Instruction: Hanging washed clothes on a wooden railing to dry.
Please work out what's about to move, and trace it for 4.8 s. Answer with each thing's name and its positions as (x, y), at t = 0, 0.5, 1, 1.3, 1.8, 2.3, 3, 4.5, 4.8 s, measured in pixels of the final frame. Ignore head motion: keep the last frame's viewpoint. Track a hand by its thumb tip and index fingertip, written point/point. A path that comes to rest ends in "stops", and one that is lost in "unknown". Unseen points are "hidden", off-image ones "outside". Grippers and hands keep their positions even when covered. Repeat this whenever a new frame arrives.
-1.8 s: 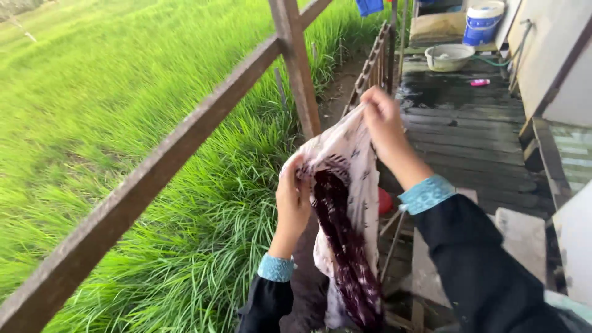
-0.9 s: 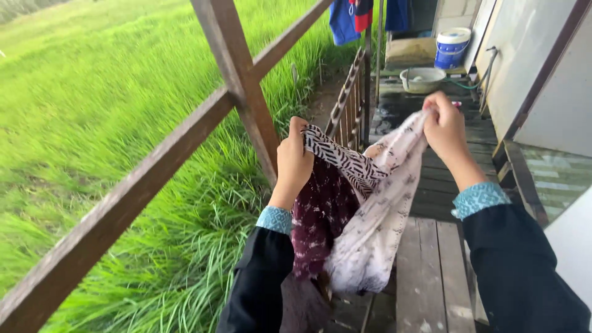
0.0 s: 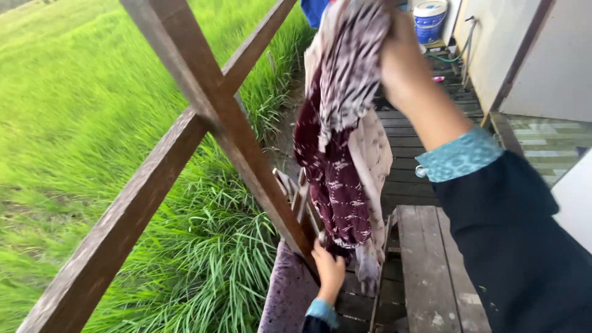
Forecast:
maroon and white patterned cloth: (344, 148) (420, 173) (348, 209) (340, 196) (361, 168) (389, 128) (340, 210) (353, 199) (361, 169)
left hand: (334, 249)/(317, 228) (334, 181)/(326, 180) (355, 147)/(354, 141) (315, 211)/(313, 197) (333, 213)/(336, 217) (361, 201)/(341, 195) (313, 180)/(315, 168) (283, 195)/(284, 181) (307, 200)/(310, 172)
right hand: (379, 28)/(371, 12) (525, 52)/(502, 47) (354, 199)/(349, 180) (350, 170)/(345, 170) (389, 130)/(381, 122) (429, 85)/(421, 80) (371, 129)/(367, 129) (398, 103)/(398, 104) (404, 90)/(400, 88)

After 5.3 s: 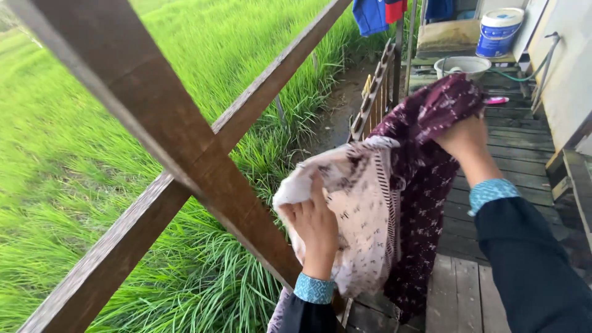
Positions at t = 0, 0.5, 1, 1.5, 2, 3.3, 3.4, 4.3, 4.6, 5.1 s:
maroon and white patterned cloth: (388, 194) (366, 183) (335, 220) (345, 235) (339, 237) (322, 242) (320, 243) (330, 234) (330, 236) (320, 249)
left hand: (318, 205)/(314, 173) (302, 203)/(294, 172) (289, 193)/(254, 181) (339, 255)/(336, 241) (311, 251)/(304, 244) (312, 331)/(299, 322) (315, 330)/(304, 321) outside outside/(313, 330) (309, 329)/(298, 322)
right hand: (425, 127)/(441, 106) (388, 91)/(389, 81) (327, 155)/(326, 151) (369, 191)/(354, 179) (356, 207)/(343, 188) (347, 174)/(337, 156) (343, 181)/(345, 157) (358, 149)/(364, 150) (384, 174)/(388, 165) (341, 192)/(350, 171)

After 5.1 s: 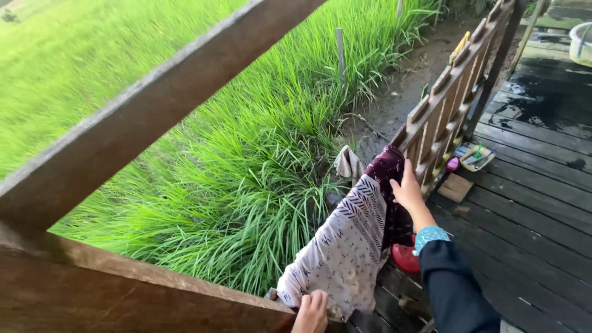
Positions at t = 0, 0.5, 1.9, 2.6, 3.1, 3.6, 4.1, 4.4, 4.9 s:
maroon and white patterned cloth: (353, 236) (359, 243) (351, 238) (355, 238) (360, 224) (368, 231) (399, 219) stops
left hand: (325, 312)/(316, 301) (310, 312)/(302, 307) (313, 313)/(303, 307) (311, 316)/(305, 307) (312, 321)/(306, 314) (322, 326)/(314, 314) (342, 308)/(336, 297) (402, 284)/(404, 266) outside
right hand: (390, 180)/(407, 157) (396, 159)/(402, 153) (396, 158)/(402, 141) (402, 156)/(410, 150) (418, 126)/(428, 119) (434, 187)/(442, 168) (483, 238)/(488, 221) outside outside

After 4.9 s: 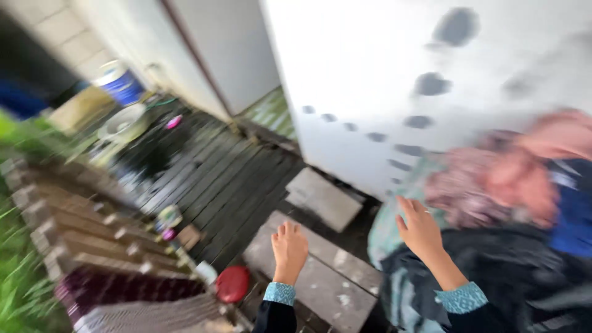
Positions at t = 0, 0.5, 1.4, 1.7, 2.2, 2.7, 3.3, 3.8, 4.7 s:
salmon pink shirt: (532, 166) (532, 166) (532, 166) (532, 166) (519, 176) (430, 109) (279, 187) (237, 293) outside
left hand: (302, 238)/(295, 230) (450, 245)/(446, 232) (506, 237)/(504, 218) (530, 173)/(543, 158) (519, 150)/(512, 145) (369, 5)/outside (155, 161)/(157, 151) (160, 317)/(148, 321) outside
right hand: (396, 217)/(397, 196) outside outside (584, 220)/outside (575, 236)/(576, 204) (554, 230)/(549, 202) (376, 138)/(371, 127) (240, 186)/(225, 176) outside

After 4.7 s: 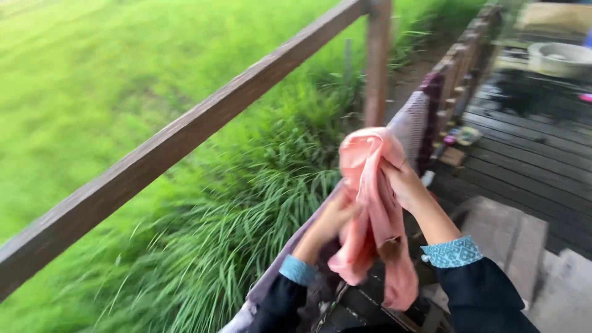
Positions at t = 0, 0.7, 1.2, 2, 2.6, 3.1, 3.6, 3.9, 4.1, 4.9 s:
salmon pink shirt: (372, 208) (227, 286) outside outside outside outside outside outside outside outside
left hand: (364, 201)/(358, 190) (177, 282)/(172, 264) outside outside unknown
right hand: (377, 161)/(371, 150) (247, 301)/(224, 271) (116, 317)/(101, 321) outside outside outside outside (36, 307)/(23, 301) (68, 320)/(62, 295) outside

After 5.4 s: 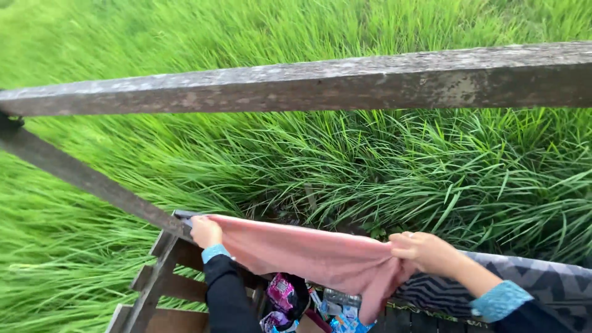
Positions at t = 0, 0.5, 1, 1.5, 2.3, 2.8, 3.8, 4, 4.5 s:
left hand: (205, 214)/(201, 217) (211, 211)/(201, 215) (203, 212)/(202, 212) (238, 208)/(234, 200) outside outside outside outside outside
right hand: (407, 258)/(397, 251) (409, 277)/(385, 262) (405, 265)/(394, 254) (410, 264)/(401, 246) outside outside outside outside outside

